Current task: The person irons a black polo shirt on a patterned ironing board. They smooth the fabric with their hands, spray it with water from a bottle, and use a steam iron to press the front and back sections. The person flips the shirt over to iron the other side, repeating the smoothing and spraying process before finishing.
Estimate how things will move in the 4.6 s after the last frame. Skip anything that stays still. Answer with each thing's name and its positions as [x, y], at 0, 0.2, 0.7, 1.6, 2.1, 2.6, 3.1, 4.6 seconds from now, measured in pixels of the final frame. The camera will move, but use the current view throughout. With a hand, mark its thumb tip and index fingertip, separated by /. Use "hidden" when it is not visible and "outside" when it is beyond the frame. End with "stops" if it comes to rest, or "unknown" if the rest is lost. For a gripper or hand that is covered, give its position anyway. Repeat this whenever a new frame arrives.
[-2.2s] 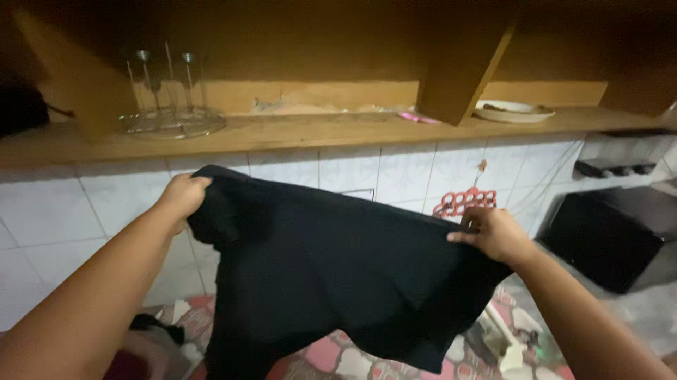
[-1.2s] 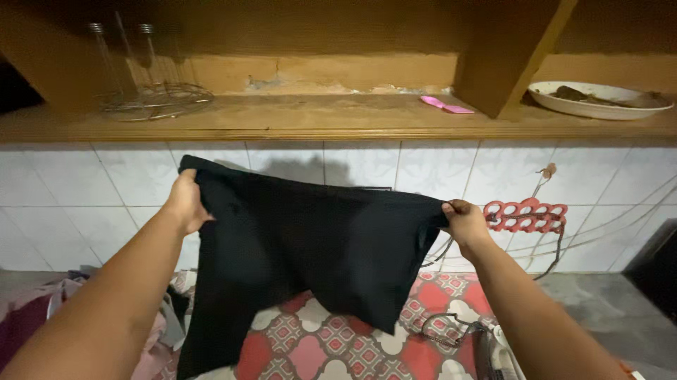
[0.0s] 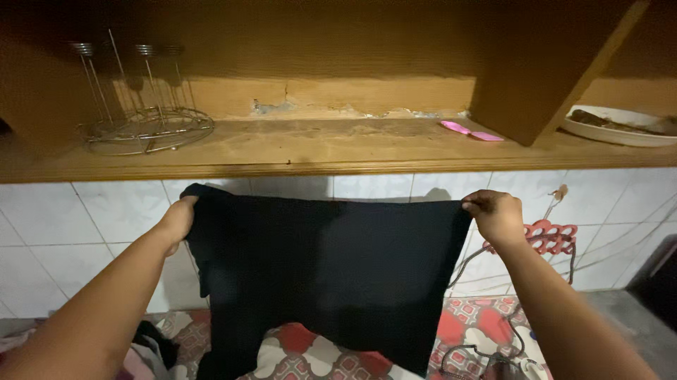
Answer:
black polo shirt: [323, 269] [324, 264] [319, 247] [322, 373] outside outside stops
left hand: [194, 197]/[205, 202] [198, 196]/[206, 196] [196, 190]/[201, 191] outside outside outside outside outside
right hand: [464, 204]/[465, 199] [469, 201]/[465, 197] [469, 180]/[466, 185] outside outside outside outside outside

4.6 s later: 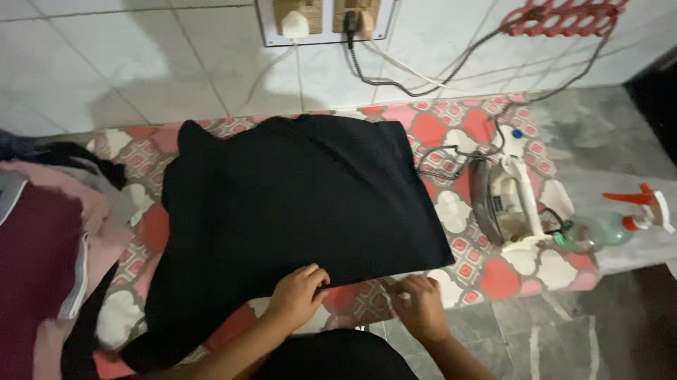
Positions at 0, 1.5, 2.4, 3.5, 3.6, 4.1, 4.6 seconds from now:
black polo shirt: [291, 209] [297, 211] [282, 205] [245, 204] [248, 205] [264, 209] [280, 210]
left hand: [324, 295]/[322, 287] [266, 262]/[263, 234] [168, 242]/[159, 234] [122, 262]/[111, 258] [133, 257]/[128, 252] [253, 248]/[239, 218] [272, 256]/[254, 221]
right hand: [392, 296]/[395, 292] [388, 241]/[392, 217] [285, 205]/[292, 203] [147, 237]/[132, 228] [165, 231]/[153, 221] [271, 243]/[274, 208] [369, 231]/[383, 197]

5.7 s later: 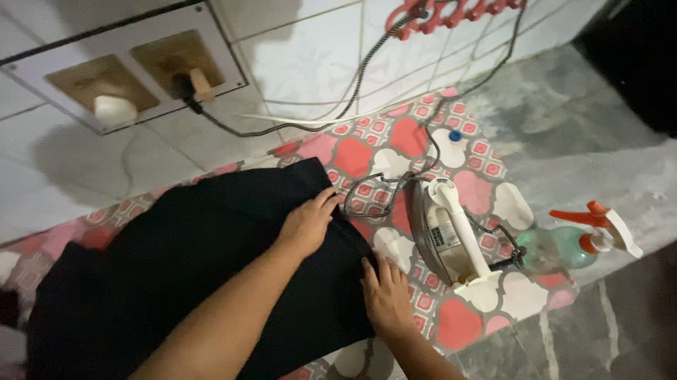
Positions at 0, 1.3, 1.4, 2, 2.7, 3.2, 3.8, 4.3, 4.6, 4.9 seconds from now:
black polo shirt: [201, 280] [235, 266] [237, 266] [232, 252] [221, 250] [222, 264] stops
green spray bottle with orange trigger: [561, 249] [561, 249] [561, 249] [561, 249] [561, 249] [561, 249] [571, 245] [562, 263] [556, 284] [470, 342]
left hand: [331, 219]/[339, 199] [356, 195]/[366, 194] [362, 195]/[374, 194] [359, 229]/[363, 204] [355, 310]/[347, 259] [491, 277]/[490, 233] [566, 238]/[554, 202] [593, 248]/[575, 212] [583, 266]/[567, 236] [475, 326]/[457, 287]
right hand: [365, 282]/[366, 257] [399, 282]/[412, 281] [403, 282]/[418, 274] [371, 294]/[375, 266] [378, 304]/[397, 262] [533, 278]/[561, 268] [604, 251]/[650, 234] [576, 251]/[589, 231] [578, 269]/[594, 244] [461, 322]/[475, 299]

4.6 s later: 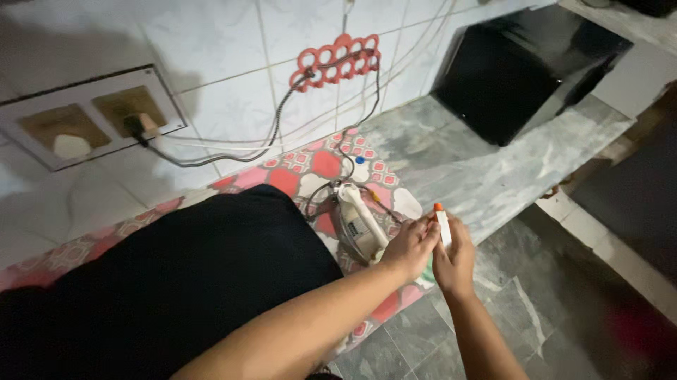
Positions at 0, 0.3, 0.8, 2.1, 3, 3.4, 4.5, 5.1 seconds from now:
green spray bottle with orange trigger: [436, 251] [384, 309] outside outside outside outside [429, 281] [436, 227]
left hand: [436, 228]/[430, 213] [373, 284]/[366, 266] [299, 375]/[307, 354] outside outside outside [441, 266]/[427, 234] [447, 208]/[428, 182]
right hand: [434, 230]/[439, 211] [363, 282]/[371, 264] [288, 363]/[304, 359] outside outside outside [430, 254]/[441, 238] [449, 195]/[453, 186]

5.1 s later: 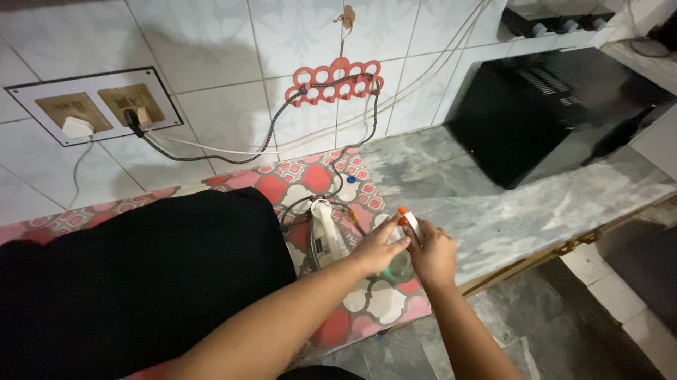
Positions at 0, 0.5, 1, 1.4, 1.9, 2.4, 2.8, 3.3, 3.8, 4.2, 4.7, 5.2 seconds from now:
white steam iron: [328, 237] [328, 237] [328, 237] [331, 250] [328, 252] [299, 267] [257, 283] [212, 304] [220, 282] [229, 258] [236, 293] [244, 294]
left hand: [408, 241]/[398, 212] [398, 236]/[384, 215] [278, 251]/[271, 237] [216, 315]/[201, 289] [221, 320]/[200, 293] [219, 319]/[199, 290] [196, 315]/[185, 293] [129, 331]/[113, 301] [119, 337]/[107, 302] stops
right hand: [405, 228]/[413, 220] [404, 220]/[417, 208] [318, 220]/[329, 209] [308, 217]/[331, 202] [301, 225]/[319, 210] [257, 240]/[286, 242] [212, 252]/[242, 262] [148, 300]/[186, 293] [166, 270]/[203, 266] [182, 241]/[217, 241] [187, 286]/[224, 279] [198, 287]/[231, 280]

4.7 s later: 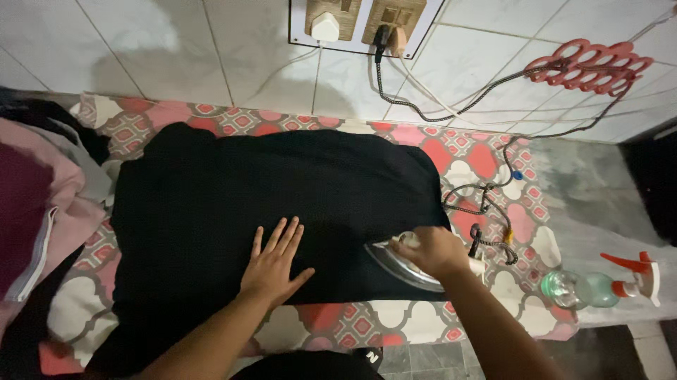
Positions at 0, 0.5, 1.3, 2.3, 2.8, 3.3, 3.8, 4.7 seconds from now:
white steam iron: [419, 264] [427, 267] [436, 232] [448, 242] [434, 229] [412, 263] [388, 250] [370, 216]
left hand: [313, 271]/[298, 226] [313, 272]/[300, 226] [315, 275]/[301, 231] [316, 277]/[302, 231] [318, 278]/[302, 232] [309, 268]/[295, 223] [269, 247]/[256, 205] [264, 251]/[252, 206]
right hand: [392, 244]/[419, 248] [400, 249]/[426, 252] [411, 212]/[437, 220] [417, 222]/[441, 230] [413, 191]/[443, 205] [377, 247]/[411, 254] [351, 233]/[384, 246] [342, 183]/[368, 200]

